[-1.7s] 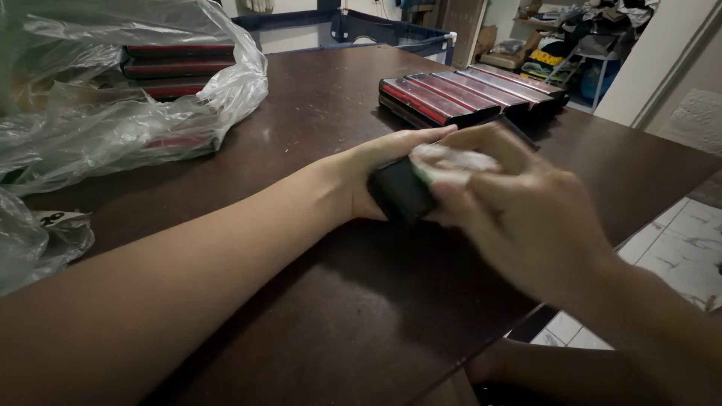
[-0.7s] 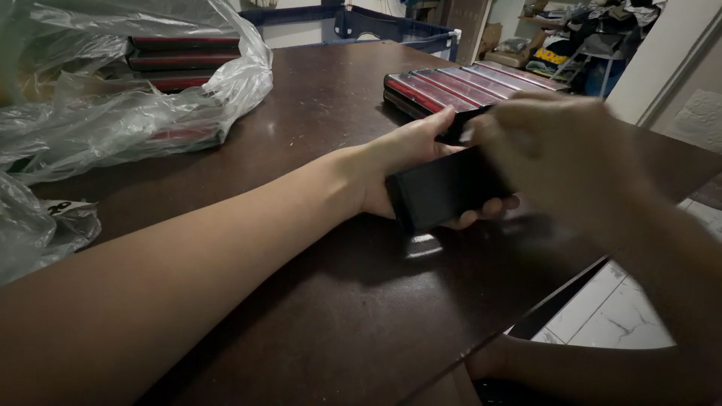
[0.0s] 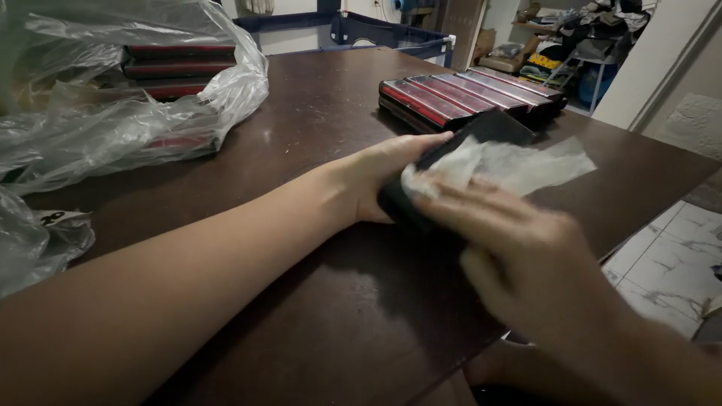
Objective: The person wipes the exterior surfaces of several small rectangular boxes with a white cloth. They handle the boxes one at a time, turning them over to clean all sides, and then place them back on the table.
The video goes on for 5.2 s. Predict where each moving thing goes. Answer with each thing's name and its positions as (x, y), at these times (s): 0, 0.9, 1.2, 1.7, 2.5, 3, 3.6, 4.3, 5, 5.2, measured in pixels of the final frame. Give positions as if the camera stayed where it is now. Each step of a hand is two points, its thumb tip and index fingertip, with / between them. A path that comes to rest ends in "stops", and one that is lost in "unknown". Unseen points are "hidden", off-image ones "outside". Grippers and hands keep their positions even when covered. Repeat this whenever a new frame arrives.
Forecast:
black box with clear lid and red lining: (460, 169) (477, 158) (488, 154) (466, 155) (472, 156) (459, 146) (474, 157) (447, 166) (461, 163) (454, 170)
white cloth: (496, 169) (523, 184) (531, 157) (416, 190) (415, 192) (415, 195) (421, 179) (460, 120) (422, 184) (481, 129)
left hand: (464, 129)/(493, 168) (461, 136)/(488, 160) (465, 138)/(483, 141) (456, 134)/(487, 155) (431, 147)/(474, 141) (452, 127)/(480, 150) (451, 151)/(480, 147) (446, 136)/(472, 145) (448, 133)/(473, 155) (449, 138)/(478, 156)
right hand: (486, 198)/(459, 165) (539, 168)/(536, 145) (526, 149)/(544, 115) (462, 217)/(432, 193) (428, 260)/(406, 200) (442, 250)/(418, 204) (462, 182)/(449, 167) (476, 139)/(461, 128) (447, 199)/(418, 183) (489, 146)/(478, 133)

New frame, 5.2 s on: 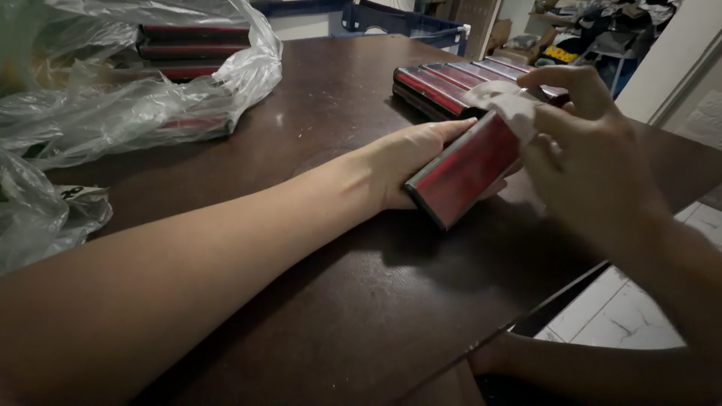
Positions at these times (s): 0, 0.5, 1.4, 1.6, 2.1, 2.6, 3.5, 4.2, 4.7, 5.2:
black box with clear lid and red lining: (476, 155) (476, 156) (478, 144) (470, 138) (462, 145) (466, 145) (459, 137) (482, 138) (471, 141) (478, 149)
white cloth: (510, 111) (521, 106) (529, 116) (543, 116) (508, 134) (504, 141) (489, 134) (553, 116) (518, 138) (545, 124)
left hand: (473, 121)/(502, 140) (470, 116)/(501, 131) (475, 102)/(511, 115) (478, 91)/(518, 122) (472, 99)/(505, 118) (476, 104)/(507, 122) (463, 87)/(499, 115) (479, 92)/(516, 123) (470, 95)/(498, 113) (475, 104)/(507, 135)
right hand: (518, 129)/(506, 115) (528, 117)/(520, 101) (540, 130)/(499, 88) (529, 122)/(514, 87) (492, 137)/(470, 106) (494, 151)/(483, 110) (503, 159)/(479, 125) (550, 108)/(534, 71) (512, 142)/(496, 108) (534, 131)/(517, 91)

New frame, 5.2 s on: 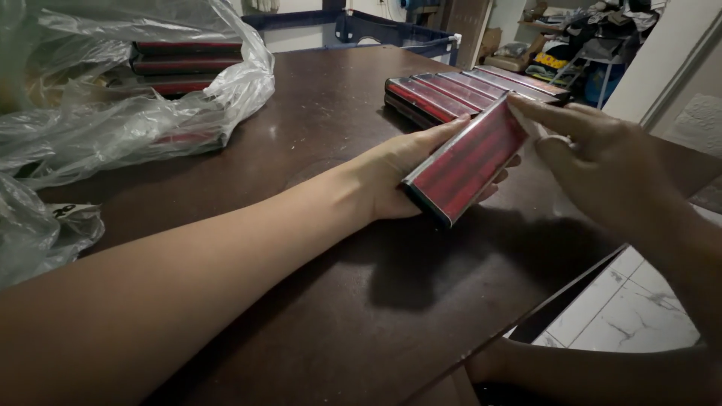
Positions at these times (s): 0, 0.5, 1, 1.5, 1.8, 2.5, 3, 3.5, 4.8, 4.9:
black box with clear lid and red lining: (469, 158) (469, 153) (474, 159) (472, 162) (478, 164) (469, 166) (472, 176) (486, 172) (471, 168) (475, 168)
white cloth: (532, 133) (536, 133) (547, 133) (545, 148) (548, 152) (506, 167) (502, 173) (452, 211) (506, 142) (525, 121)
left hand: (464, 114)/(497, 143) (464, 107)/(497, 140) (468, 118)/(503, 143) (466, 114)/(499, 148) (477, 122)/(500, 153) (470, 120)/(487, 154) (477, 126)/(490, 160) (480, 127)/(486, 164) (480, 132)/(501, 143) (475, 135)/(502, 135)
right hand: (522, 140)/(505, 101) (520, 146)/(492, 110) (532, 136)/(517, 101) (529, 159)/(511, 126) (528, 153)/(510, 128) (490, 166)/(474, 146) (475, 176)/(475, 161) (486, 233)/(458, 206) (509, 150)/(503, 136) (526, 124)/(521, 113)

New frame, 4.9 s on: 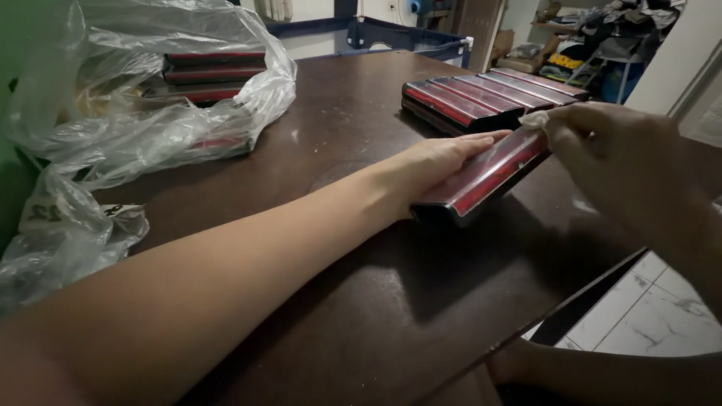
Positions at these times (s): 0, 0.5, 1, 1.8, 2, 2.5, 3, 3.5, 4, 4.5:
black box with clear lid and red lining: (491, 171) (494, 177) (489, 152) (498, 150) (498, 154) (504, 159) (506, 159) (517, 163) (513, 174) (507, 170)
white cloth: (541, 124) (562, 142) (581, 173) (552, 186) (549, 195) (540, 202) (535, 208) (584, 210) (629, 100) (496, 147)
left hand: (491, 139)/(517, 138) (495, 121)/(534, 151) (480, 113)/(518, 130) (525, 126)/(534, 143) (518, 130)/(529, 148) (522, 134)/(527, 161) (526, 129)/(526, 162) (489, 113)/(506, 154) (493, 115)/(511, 128) (484, 106)/(497, 136)
right hand: (543, 128)/(538, 117) (541, 144)/(539, 132) (572, 118)/(575, 104) (544, 105)/(513, 128) (542, 111)/(516, 142) (535, 108)/(505, 142) (536, 114)/(499, 143) (560, 118)/(547, 139) (621, 55)/(606, 64) (496, 154)/(491, 142)

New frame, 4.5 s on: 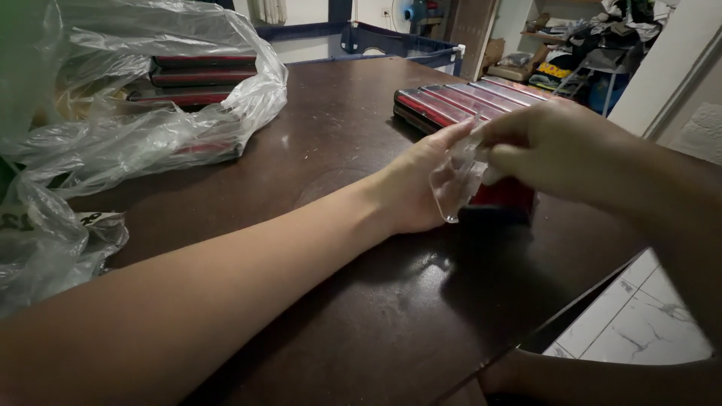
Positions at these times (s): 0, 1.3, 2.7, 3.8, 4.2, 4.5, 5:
black box with clear lid and red lining: (496, 180) (506, 180) (501, 182) (457, 176) stops
white cloth: (485, 158) (540, 106) (595, 126) (564, 153) (555, 161) (549, 157) (532, 170)
left hand: (473, 117)/(486, 146) (495, 120)/(507, 153) (490, 121)/(494, 153) (452, 115)/(450, 130) (457, 120)/(451, 125) (456, 122)/(454, 134) (452, 118)/(450, 132)
right hand: (485, 165)/(481, 152) (560, 101)/(562, 95) (565, 132)/(572, 121) (531, 177)/(505, 169) (539, 171)/(523, 153) (520, 158)/(531, 149) (523, 177)/(505, 161)

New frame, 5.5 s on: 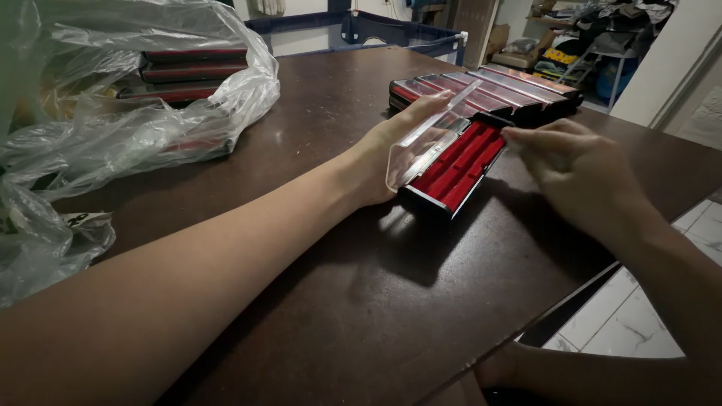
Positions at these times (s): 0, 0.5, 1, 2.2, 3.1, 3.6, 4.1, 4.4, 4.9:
white cloth: (536, 152) (526, 152) (526, 159) (516, 156) (534, 145) (497, 183) (486, 204) (498, 193) (513, 203)
left hand: (439, 103)/(446, 113) (440, 100)/(434, 115) (437, 106)/(447, 108) (435, 107)/(436, 115) (445, 101)/(447, 114) (444, 105)/(449, 125) (444, 102)/(459, 124) (437, 100)/(437, 115) (443, 110)/(434, 110)
right hand: (519, 161)/(500, 142) (511, 159)/(505, 143) (512, 168)/(495, 154) (521, 162)/(509, 141) (520, 142)/(524, 137) (484, 195)/(473, 185) (466, 217)/(451, 203) (483, 203)/(473, 191) (491, 215)/(459, 204)

